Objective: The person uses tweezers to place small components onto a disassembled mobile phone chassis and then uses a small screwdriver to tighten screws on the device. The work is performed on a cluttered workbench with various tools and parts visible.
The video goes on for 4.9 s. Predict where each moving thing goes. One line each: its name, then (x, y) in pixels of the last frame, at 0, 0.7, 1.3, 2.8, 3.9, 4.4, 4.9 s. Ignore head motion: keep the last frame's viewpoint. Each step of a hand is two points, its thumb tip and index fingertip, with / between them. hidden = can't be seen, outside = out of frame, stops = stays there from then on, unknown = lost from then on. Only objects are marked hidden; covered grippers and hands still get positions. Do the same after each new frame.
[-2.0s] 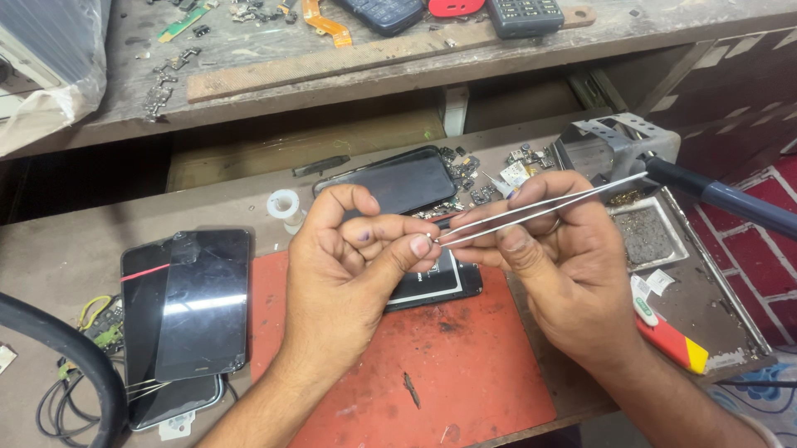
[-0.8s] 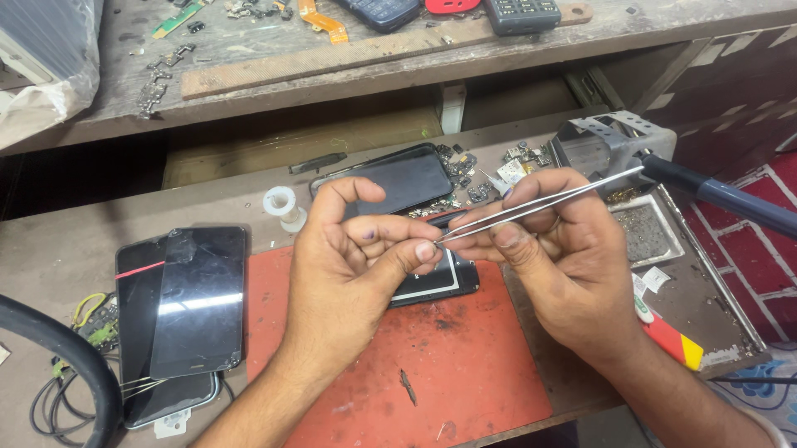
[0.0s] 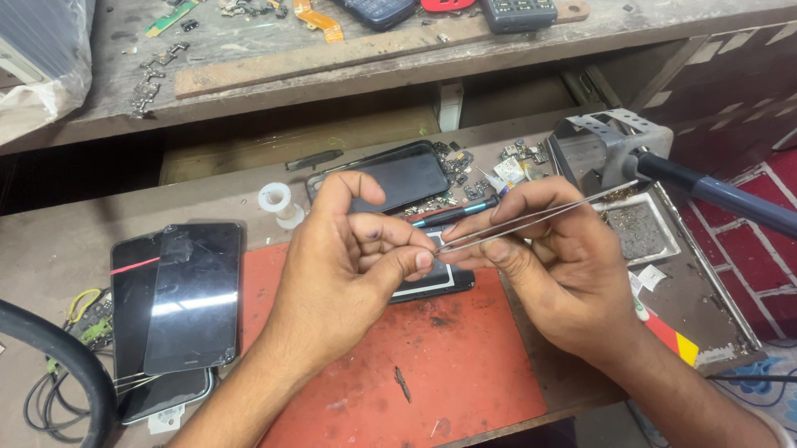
metal tweezers: (538, 217) (537, 224) (523, 260) (527, 267) (559, 223) (560, 183) (560, 199)
opened phone with exposed battery: (417, 275) (417, 275) (400, 263) (399, 261) (402, 262) (423, 264) (423, 264)
left hand: (414, 249)/(384, 206) (409, 246)/(413, 208) (430, 283)/(442, 251) (422, 298)/(453, 282) (430, 313)/(457, 297) (421, 249)/(434, 232) (407, 227)/(424, 219)
right hand: (497, 240)/(502, 213) (518, 242)/(522, 213) (506, 285)/(496, 275) (502, 290)/(487, 271) (529, 253)/(527, 223) (557, 230)/(573, 197) (548, 204)/(576, 170)

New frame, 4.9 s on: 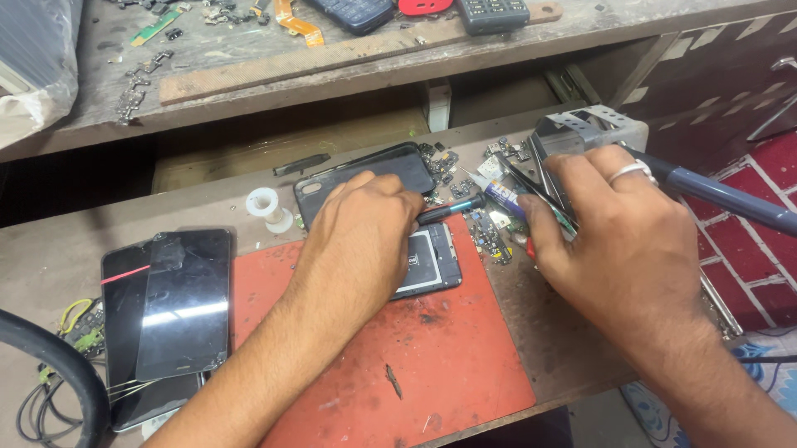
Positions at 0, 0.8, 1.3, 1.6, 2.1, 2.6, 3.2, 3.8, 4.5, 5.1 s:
metal tweezers: (538, 193) hidden hidden hidden hidden (511, 177) stops
black and blue precision screwdriver: (445, 210) (481, 192) (529, 198) (520, 202) (513, 199) (504, 218) (486, 235) (476, 253) (464, 242) (463, 239)
left hand: (393, 226)/(410, 218) (431, 213)/(445, 198) (419, 307)/(417, 225) (418, 302)/(411, 222) (418, 302)/(412, 229) (423, 307)/(420, 224) (417, 306)/(412, 226) (416, 305)/(414, 229) (415, 311)/(414, 226) (418, 313)/(416, 227)
right hand: (529, 199)/(555, 165) (486, 198)/(488, 144) (524, 219)/(559, 135) (501, 227)/(556, 150) (498, 226)/(555, 157) (489, 249)/(538, 174) (472, 265)/(508, 195) (458, 280)/(499, 226) (445, 267)/(472, 205) (457, 247)/(465, 223)

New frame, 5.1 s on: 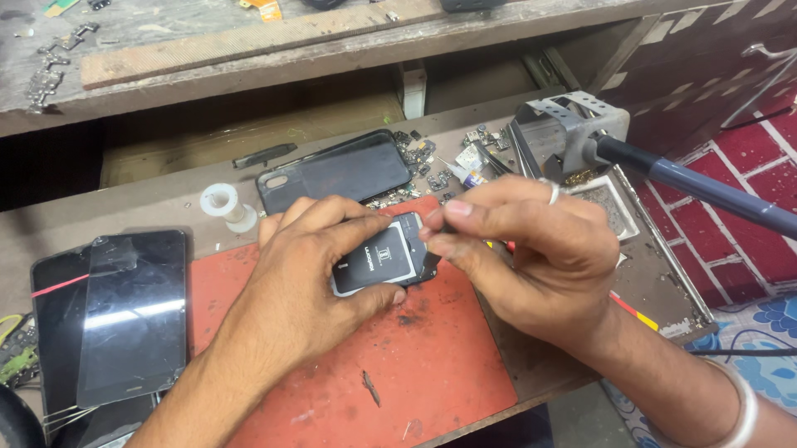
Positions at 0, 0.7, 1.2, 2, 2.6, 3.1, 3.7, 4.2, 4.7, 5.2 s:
black and blue precision screwdriver: (443, 231) (443, 230) (449, 242) (453, 229) (448, 236) (448, 237) (439, 239) (476, 177) (446, 193) (442, 202)
right hand: (437, 240)/(447, 215) (446, 247)/(449, 212) (434, 264)/(454, 221) (438, 251)/(460, 205) (442, 251)/(455, 215) (427, 258)/(453, 213) (440, 256)/(447, 221) (457, 217)/(506, 115) (439, 229)/(470, 131) (435, 233)/(466, 143)

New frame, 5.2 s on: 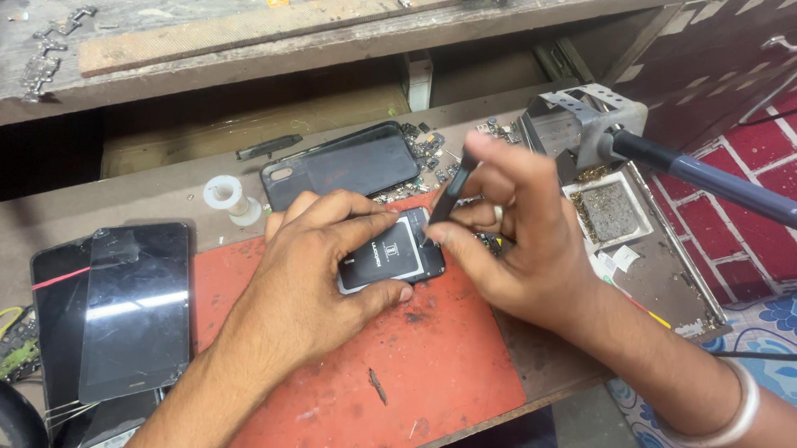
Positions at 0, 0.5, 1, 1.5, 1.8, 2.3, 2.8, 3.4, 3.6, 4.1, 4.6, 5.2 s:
black and blue precision screwdriver: (451, 194) (442, 203) (441, 213) (445, 205) (453, 202) (439, 211) (448, 215) (443, 214) (447, 216) (446, 215) (444, 209) (446, 206)
right hand: (442, 227)/(478, 133) (463, 214)/(464, 170) (448, 208)/(464, 178) (457, 207)/(472, 170) (446, 207)/(473, 164) (461, 210)/(464, 181) (461, 198)/(480, 171) (466, 212)/(477, 182) (452, 200)/(478, 173) (452, 201)/(482, 184) (449, 206)/(467, 181) (466, 212)/(477, 178)

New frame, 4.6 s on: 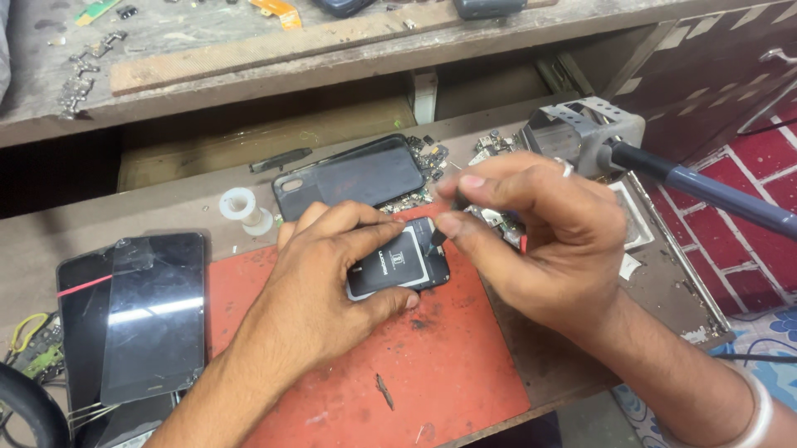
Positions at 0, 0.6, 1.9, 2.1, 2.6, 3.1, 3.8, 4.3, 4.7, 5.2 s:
black and blue precision screwdriver: (447, 221) (449, 219) (468, 160) (466, 159) (464, 160) (445, 169) (443, 177) (446, 184) stops
right hand: (451, 219)/(468, 195) (467, 224)/(478, 193) (459, 188)/(504, 103) (457, 182)/(504, 106) (456, 187)/(499, 103) (436, 195)/(456, 136) (445, 169)/(464, 135) (449, 165)/(467, 144) (448, 173)/(467, 146) (467, 181)/(469, 147)

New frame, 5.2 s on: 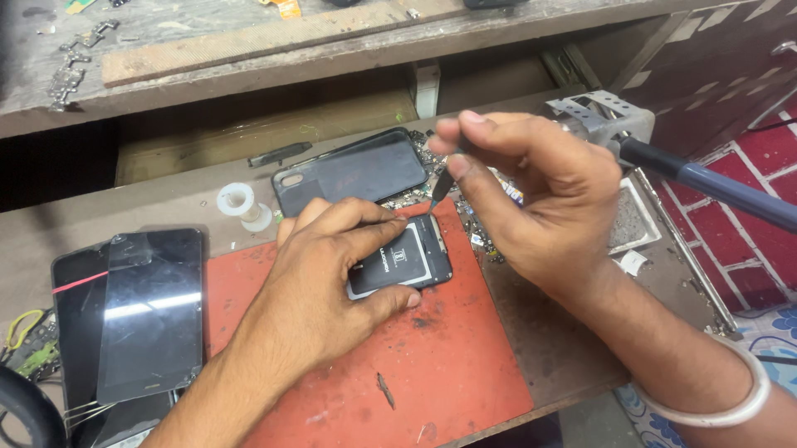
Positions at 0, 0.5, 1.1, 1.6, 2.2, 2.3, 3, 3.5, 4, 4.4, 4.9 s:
black and blue precision screwdriver: (447, 178) (451, 183) (450, 179) (445, 177) (444, 183) (447, 183) (451, 143) (430, 154) (419, 166) (405, 172) (406, 167)
opened phone with exposed battery: (386, 258) (387, 257) (388, 258) (389, 260) (386, 258) (387, 258) (378, 260) (366, 264) stops
left hand: (414, 307)/(400, 227) (414, 307)/(402, 226) (417, 310)/(402, 227) (417, 310)/(405, 226) (416, 311)/(400, 226) (417, 308)/(402, 226) (413, 320)/(389, 206) (350, 315)/(328, 233) stops
right hand: (470, 174)/(472, 138) (450, 160)/(466, 128) (455, 154)/(464, 126) (457, 165)/(460, 123) (452, 170)/(458, 138) (438, 161)/(456, 131) (441, 176)/(483, 63) (427, 182)/(449, 79) (413, 193)/(427, 100) (395, 183)/(395, 117) (401, 183)/(401, 111)

